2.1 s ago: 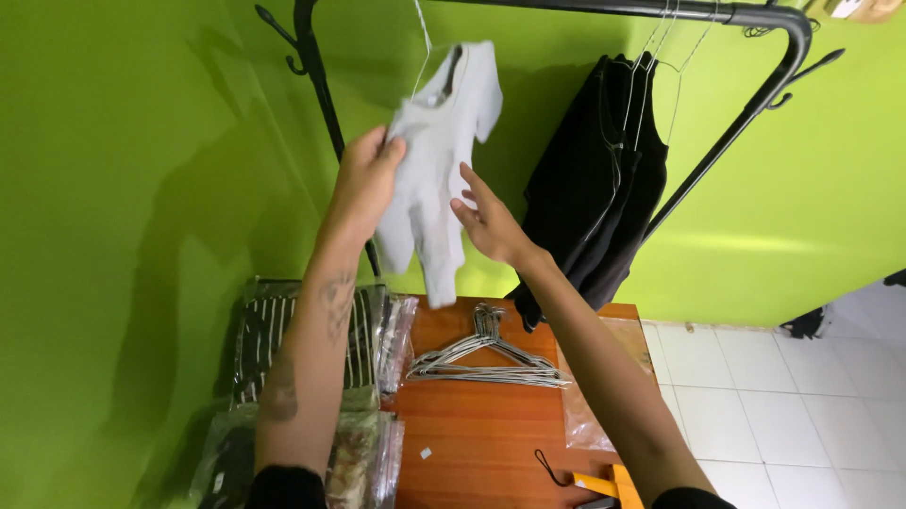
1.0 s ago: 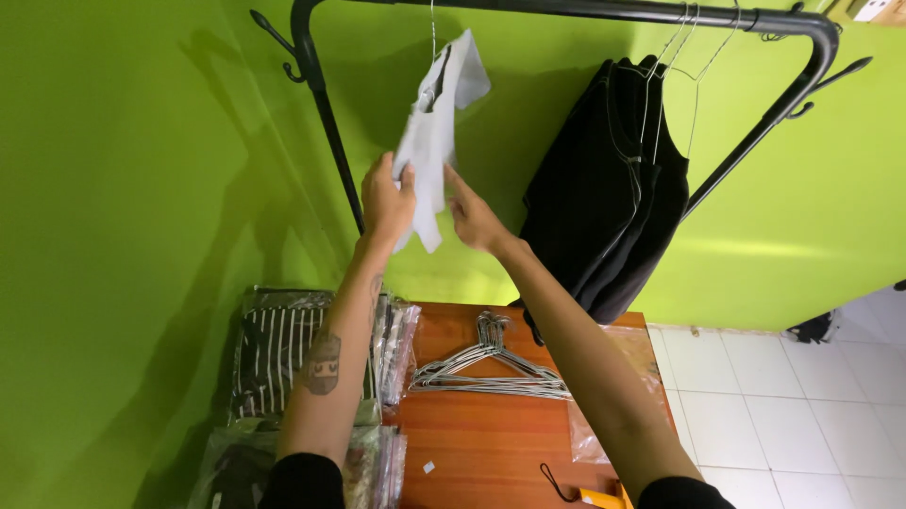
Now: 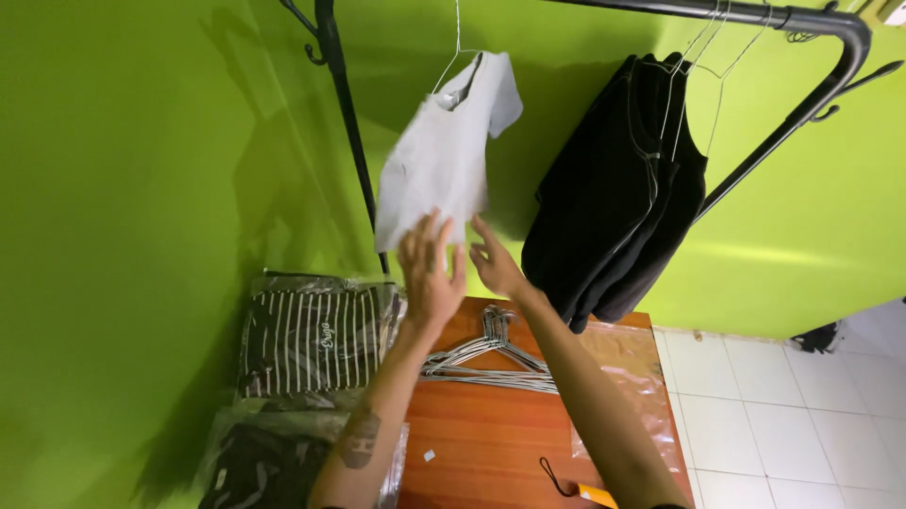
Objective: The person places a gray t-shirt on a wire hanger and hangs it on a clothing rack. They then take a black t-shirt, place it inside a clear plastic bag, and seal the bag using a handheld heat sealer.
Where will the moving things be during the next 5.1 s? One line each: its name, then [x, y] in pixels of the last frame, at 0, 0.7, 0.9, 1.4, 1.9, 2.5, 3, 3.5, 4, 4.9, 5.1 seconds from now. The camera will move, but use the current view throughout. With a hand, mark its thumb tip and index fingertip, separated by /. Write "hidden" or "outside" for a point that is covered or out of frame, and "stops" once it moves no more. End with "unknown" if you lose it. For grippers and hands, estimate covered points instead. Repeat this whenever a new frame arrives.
folded black t-shirt: [266, 469] [266, 469] [266, 469] [266, 469] [266, 469] [266, 469] [266, 469] [266, 469] [266, 469] outside outside
clear plastic zip bag: [287, 464] [287, 464] [287, 464] [287, 464] [287, 464] [287, 464] [287, 464] [287, 464] [287, 464] outside outside
left hand: [463, 246]/[445, 219] [488, 314]/[478, 297] [491, 325]/[481, 306] [495, 290]/[467, 263] [544, 316]/[535, 265] [500, 322]/[473, 289] [480, 330]/[461, 303] [491, 336]/[477, 312] [480, 386]/[469, 369] outside outside
right hand: [468, 250]/[475, 214] [530, 325]/[526, 313] [532, 325]/[527, 309] [579, 303]/[556, 299] [539, 309]/[531, 272] [529, 324]/[530, 297] [523, 336]/[535, 311] [510, 340]/[519, 314] [501, 386]/[503, 370] [315, 477]/[314, 450] [315, 472]/[316, 446]

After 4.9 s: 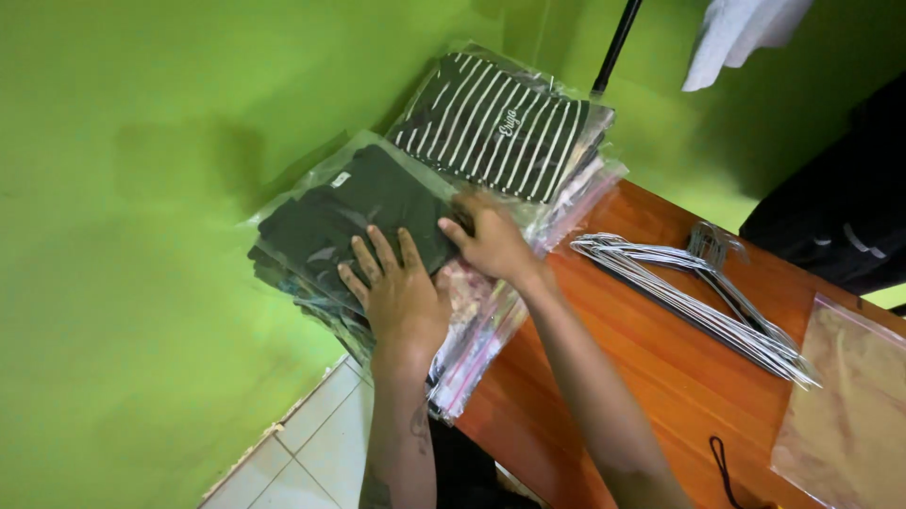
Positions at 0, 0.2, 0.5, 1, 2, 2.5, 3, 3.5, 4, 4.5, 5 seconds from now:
folded black t-shirt: [361, 223] [359, 223] [366, 223] [430, 233] [639, 360] [617, 368] [613, 356] [603, 365] [603, 365] [600, 355] [598, 344]
clear plastic zip bag: [389, 247] [387, 247] [392, 243] [441, 254] [630, 391] [604, 409] [609, 396] [617, 394] [613, 377] [625, 375] [622, 359]
left hand: [445, 276]/[396, 230] [442, 276]/[397, 230] [452, 273]/[408, 233] [424, 259]/[383, 228] [600, 320]/[625, 280] [585, 353]/[568, 286] [599, 366]/[586, 311] [588, 366]/[557, 323] [697, 352]/[702, 313] [771, 337]/[765, 333] [751, 307]/[751, 286]
right hand: [442, 224]/[453, 203] [445, 221]/[454, 204] [462, 216]/[477, 190] [494, 237]/[499, 234] [716, 416]/[759, 381] [689, 393]/[721, 367] [698, 381]/[726, 361] [764, 453]/[765, 440] [739, 361]/[748, 357] [759, 394]/[755, 400] [761, 387]/[751, 385]

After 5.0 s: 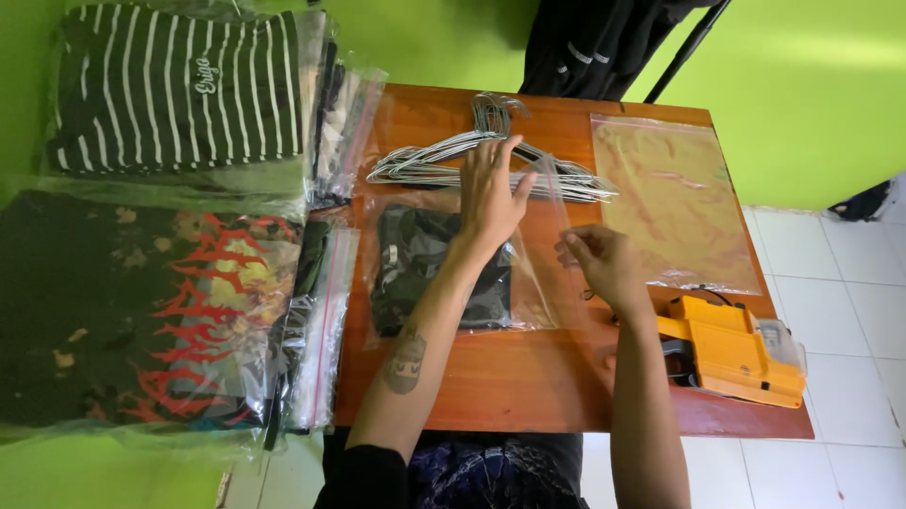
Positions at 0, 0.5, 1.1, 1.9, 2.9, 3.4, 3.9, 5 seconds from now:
clear plastic zip bag: [470, 266] [463, 271] [456, 268] [454, 270] [454, 274] [449, 273] [450, 274] [464, 271]
left hand: [531, 169]/[522, 149] [555, 225]/[540, 228] [542, 238]/[528, 240] [535, 249]/[534, 259] [534, 256]/[526, 259] [532, 260]/[525, 259] [532, 254]/[525, 256] [489, 223]/[487, 234]
right hand: [569, 233]/[563, 234] [557, 249]/[552, 249] [550, 261]/[544, 252] [539, 263]/[533, 262] [543, 266]/[540, 266] [540, 266]/[543, 270] [544, 261]/[541, 268] [567, 259]/[567, 267]

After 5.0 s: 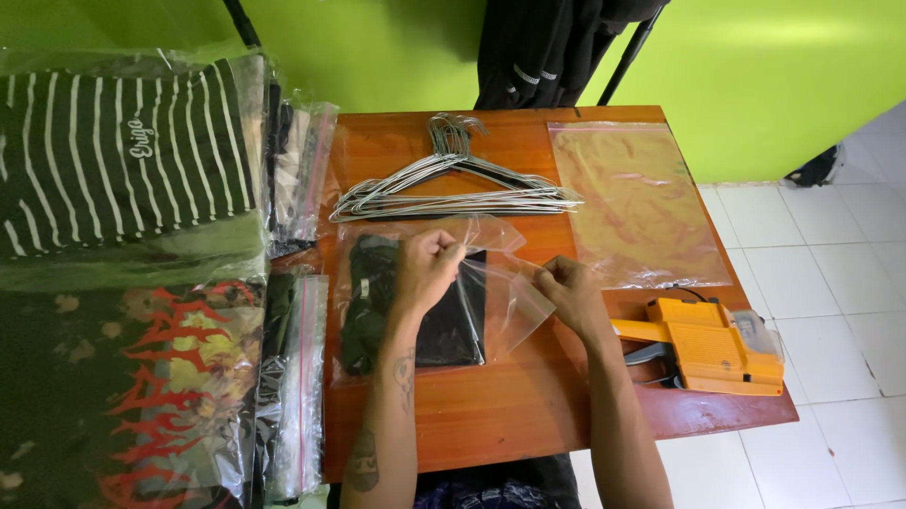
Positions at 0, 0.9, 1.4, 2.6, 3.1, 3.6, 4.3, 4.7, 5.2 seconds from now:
folded black t-shirt: [419, 303] [417, 299] [416, 299] [414, 299] [417, 298] [416, 291] [440, 299] [442, 295] [475, 279]
clear plastic zip bag: [442, 297] [437, 294] [434, 294] [444, 288] [444, 288] [439, 286] [457, 296] [455, 293] [432, 281]
left hand: [461, 247]/[460, 258] [434, 234]/[433, 238] [430, 232]/[431, 239] [447, 259]/[438, 253] [400, 244]/[379, 220] [387, 264]/[336, 231] [390, 252]/[365, 247] [388, 244]/[361, 223] [344, 244]/[311, 202]
right hand: [543, 272]/[544, 278] [536, 267]/[544, 257] [525, 292]/[520, 278] [531, 287]/[529, 283] [547, 298]/[518, 282] [506, 316]/[489, 292] [498, 294]/[488, 260] [497, 300]/[490, 280] [516, 293]/[517, 246]

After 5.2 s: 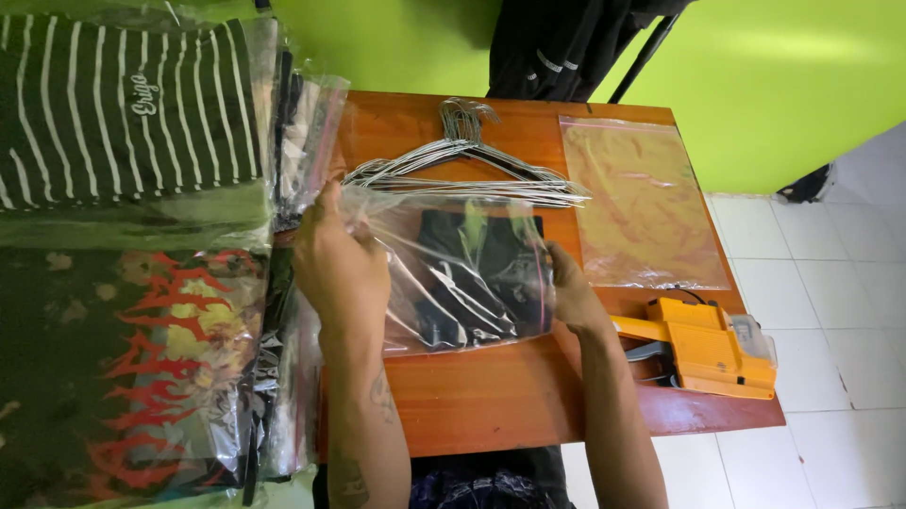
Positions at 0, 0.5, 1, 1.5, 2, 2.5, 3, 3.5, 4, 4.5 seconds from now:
clear plastic zip bag: [446, 273] [373, 257] [368, 245] [424, 257] [503, 299] [499, 291] [494, 291] [494, 294] [487, 293] [466, 300]
left hand: [361, 228]/[331, 183] [283, 206]/[236, 146] [260, 180]/[206, 138] [306, 206]/[217, 167] [401, 293]/[379, 297] [400, 288]/[393, 305] [401, 303]/[383, 315] [406, 305]/[386, 306] [424, 336]/[400, 295] [460, 348]/[426, 293]
right hand: [522, 292]/[526, 246] [530, 284]/[532, 241] [455, 321]/[445, 300] [550, 239]/[555, 201] [545, 239]/[549, 223] [476, 300]/[488, 252] [471, 408]/[467, 291] [473, 399]/[461, 294] [446, 403]/[438, 326] [469, 376]/[471, 302]

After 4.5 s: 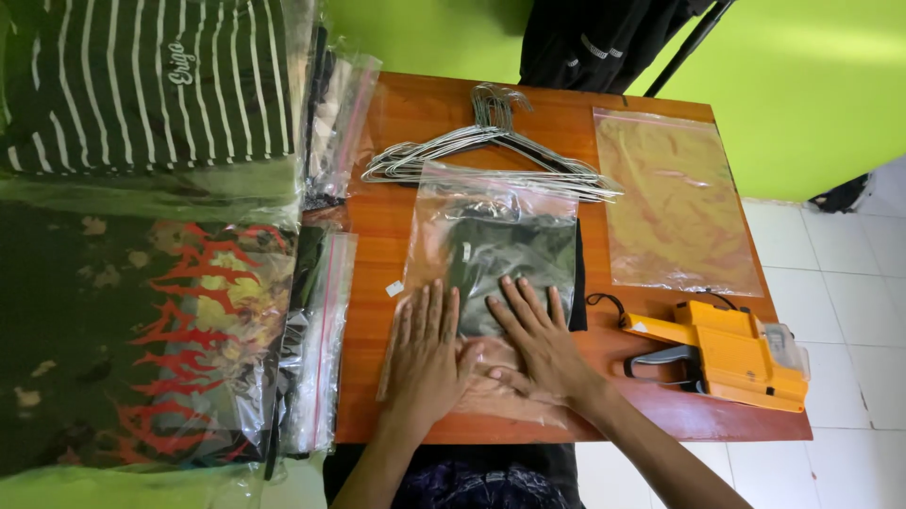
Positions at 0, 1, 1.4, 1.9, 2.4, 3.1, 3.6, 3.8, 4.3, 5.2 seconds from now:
clear plastic zip bag: [488, 294] [500, 305] [502, 320] [501, 327] [495, 329] [489, 282] [493, 302] stops
left hand: [480, 342]/[448, 285] [489, 307]/[463, 252] [486, 321]/[462, 265] [483, 299]/[463, 246] [417, 199]/[412, 196] [434, 149]/[434, 127] [438, 178]/[439, 173] [440, 189]/[438, 187] [435, 186]/[431, 184] [439, 177]/[435, 176]
right hand: [487, 371]/[493, 296] [517, 310]/[529, 255] [519, 327]/[538, 271] [529, 270]/[539, 231] [570, 220]/[579, 209] [595, 181]/[594, 169] [588, 210]/[580, 194] [584, 221]/[571, 211] [591, 218]/[584, 195] [597, 211]/[598, 184]

